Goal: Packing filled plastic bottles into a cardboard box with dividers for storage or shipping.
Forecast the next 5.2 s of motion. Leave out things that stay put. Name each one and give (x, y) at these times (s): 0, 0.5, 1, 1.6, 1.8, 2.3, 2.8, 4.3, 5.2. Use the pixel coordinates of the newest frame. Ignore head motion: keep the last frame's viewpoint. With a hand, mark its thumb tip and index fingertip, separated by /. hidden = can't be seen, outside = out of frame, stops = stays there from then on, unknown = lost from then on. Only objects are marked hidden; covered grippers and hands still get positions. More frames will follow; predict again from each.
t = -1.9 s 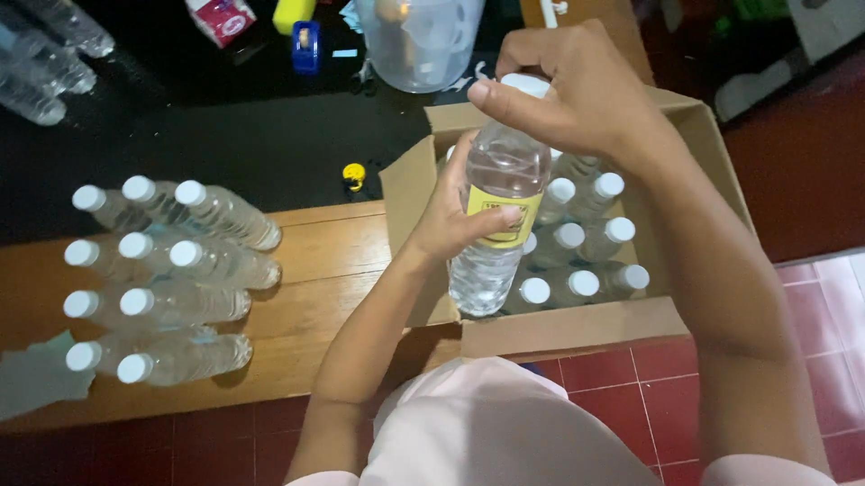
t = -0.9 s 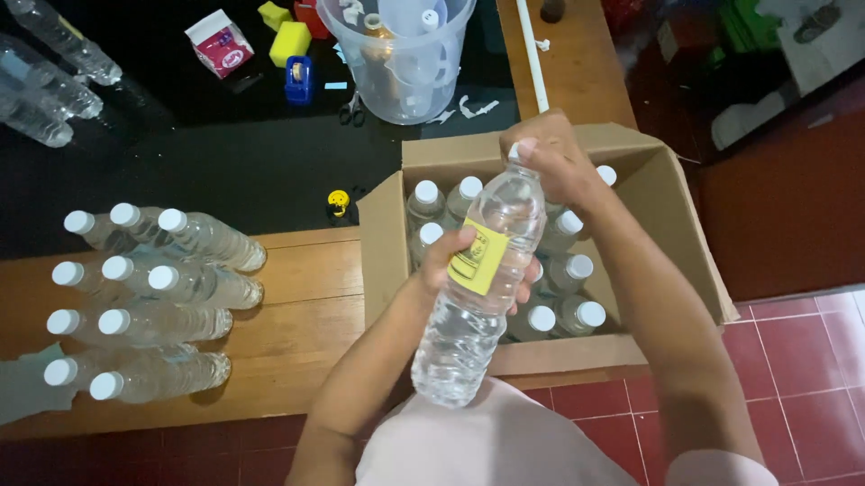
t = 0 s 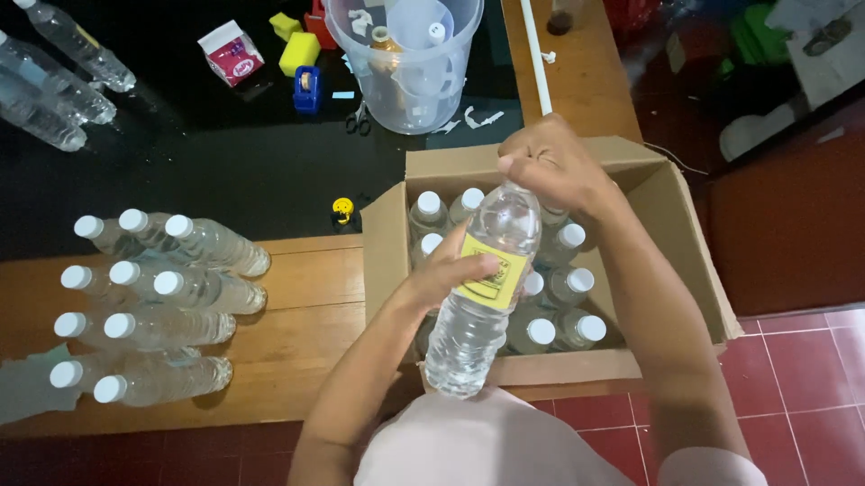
clear water bottle with yellow label: (487, 281) (478, 267) (473, 281) (473, 258) (469, 264) (476, 291) (474, 276) (471, 273) (508, 201)
left hand: (506, 275)/(507, 225) (516, 263)/(493, 207) (474, 257)/(516, 249) (514, 248)/(490, 187) (505, 254)/(487, 198) (496, 296)/(507, 243) (509, 271)/(486, 204) (456, 239)/(519, 251) (502, 177)/(494, 150)
right hand: (496, 156)/(538, 183) (490, 158)/(525, 182) (494, 156)/(521, 187) (510, 156)/(547, 172) (500, 158)/(545, 175) (496, 182)/(508, 207) (495, 166)/(507, 180) (515, 162)/(488, 169) (527, 186)/(513, 159)

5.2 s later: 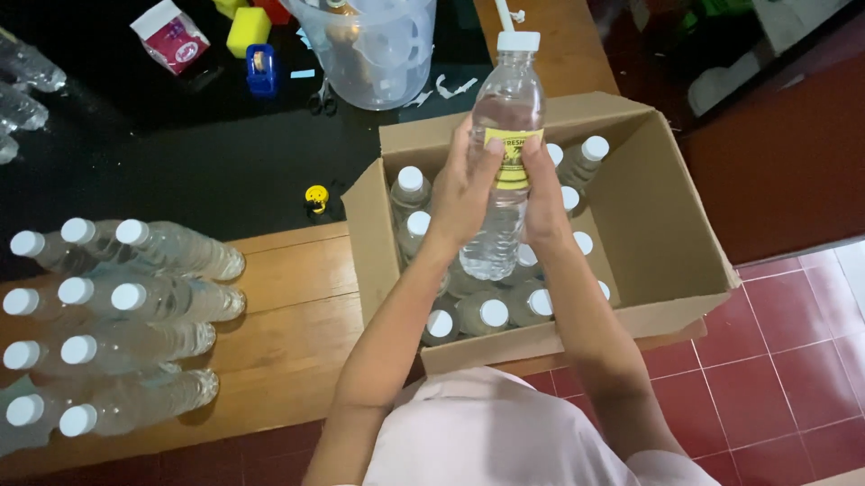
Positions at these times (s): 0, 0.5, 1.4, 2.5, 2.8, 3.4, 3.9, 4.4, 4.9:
clear water bottle with yellow label: (504, 162) (497, 171) (489, 176) (487, 169) stops
left hand: (501, 130)/(483, 106) (507, 154)/(485, 137) (463, 156)/(482, 137) (451, 149)/(460, 114) (493, 152)/(463, 104) (456, 142)/(460, 104) (455, 148)/(456, 100) (489, 154)/(459, 99) (471, 159)/(458, 111)
right hand: (524, 144)/(504, 116) (514, 149)/(494, 131) (498, 148)/(482, 124) (522, 137)/(491, 124) (504, 147)/(497, 117) (505, 160)/(496, 130) (531, 144)/(509, 120) (484, 162)/(501, 115) (516, 148)/(497, 121)

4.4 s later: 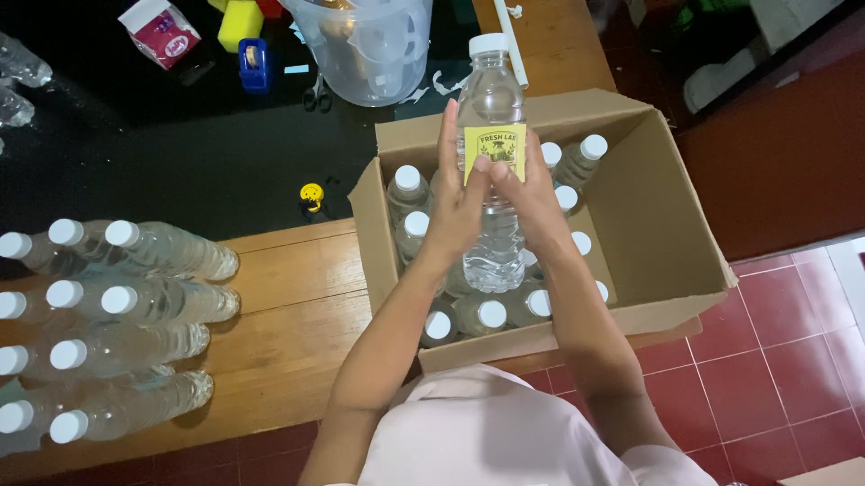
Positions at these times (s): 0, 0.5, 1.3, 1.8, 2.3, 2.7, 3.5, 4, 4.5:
clear water bottle with yellow label: (492, 165) (491, 169) (495, 175) (496, 182) (523, 190) (644, 168) (610, 202) (597, 203) (587, 203)
left hand: (489, 157)/(458, 100) (471, 162)/(457, 112) (476, 171)/(488, 130) (450, 174)/(489, 141) (482, 175)/(511, 134) (664, 180)/(636, 94) (599, 189)/(629, 147) (594, 210)/(604, 201) (552, 204)/(581, 174)
right hand: (484, 165)/(501, 116) (516, 151)/(497, 122) (514, 165)/(497, 120) (507, 179)/(493, 131) (582, 171)/(533, 132) (745, 139)/(676, 101) (621, 180)/(645, 172) (610, 201)/(610, 182) (581, 187)/(596, 150)

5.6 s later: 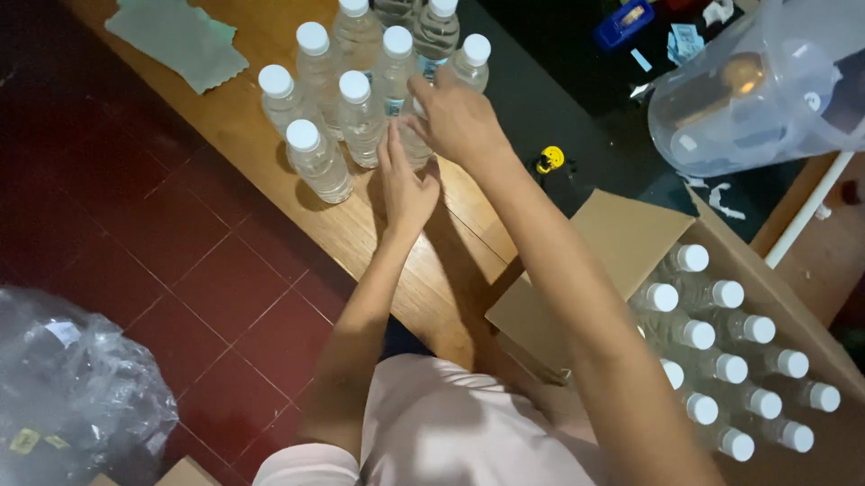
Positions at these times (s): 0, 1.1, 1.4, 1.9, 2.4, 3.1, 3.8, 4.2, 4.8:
clear water bottle with blue label: (420, 132) (781, 352) (764, 403) (742, 377) (768, 408) (788, 389) (763, 423) (799, 381) (770, 432)
left hand: (429, 162)/(393, 121) outside outside outside/(845, 366) (850, 464)/outside outside outside outside (853, 435)/outside
right hand: (409, 118)/(417, 85) outside outside outside outside outside outside outside outside

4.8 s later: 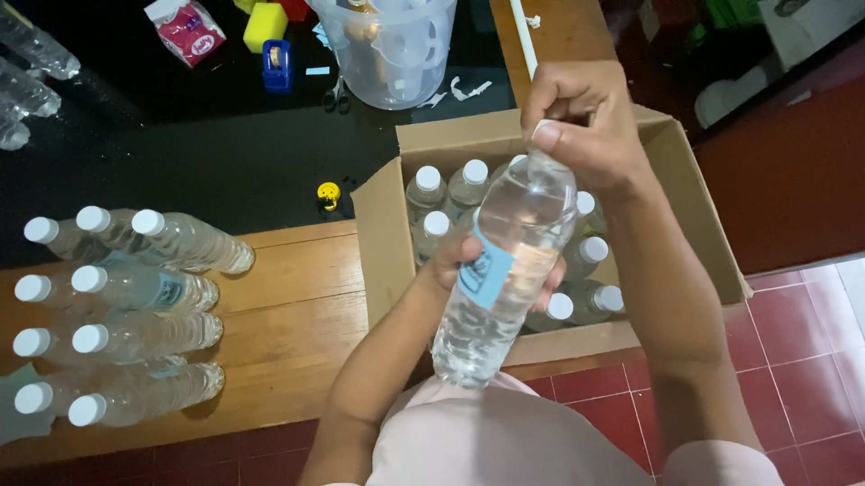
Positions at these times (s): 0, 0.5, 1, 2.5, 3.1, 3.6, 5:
clear water bottle with blue label: (508, 263) (513, 195) (530, 232) (526, 178) (526, 172) (528, 173) (529, 183)
left hand: (480, 245)/(568, 223) (544, 214)/(502, 135) (508, 226)/(566, 186) (486, 164)/(498, 119) (510, 154)/(495, 107) (498, 153)/(488, 106) (486, 173)/(510, 134)
right hand: (530, 128)/(532, 137) (526, 96)/(558, 98) (594, 117)/(541, 104) (555, 150)/(514, 141) (527, 166)/(524, 132) (564, 149)/(536, 124) (567, 167)/(539, 127)

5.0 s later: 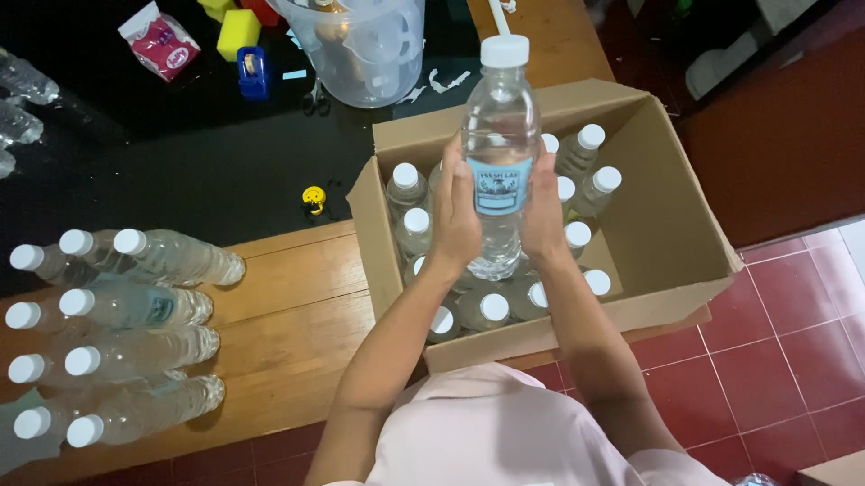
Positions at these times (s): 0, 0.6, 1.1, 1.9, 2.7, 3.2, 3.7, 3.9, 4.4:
clear water bottle with blue label: (499, 173) (497, 176) (506, 167) (506, 164) (514, 165) (516, 176) (514, 184) (516, 182) (636, 158)
left hand: (453, 166)/(476, 125) (453, 170)/(472, 125) (493, 161)/(481, 113) (475, 156)/(468, 105) (480, 160)/(479, 114) (474, 169)/(492, 125) (501, 184)/(500, 137) (475, 178)/(499, 134) (648, 191)/(622, 108)
right hand: (533, 154)/(506, 115) (522, 166)/(510, 124) (505, 158)/(512, 123) (540, 149)/(522, 119) (538, 162)/(529, 113) (544, 158)/(529, 114) (535, 184)/(526, 127) (555, 171)/(518, 124) (727, 139)/(709, 83)

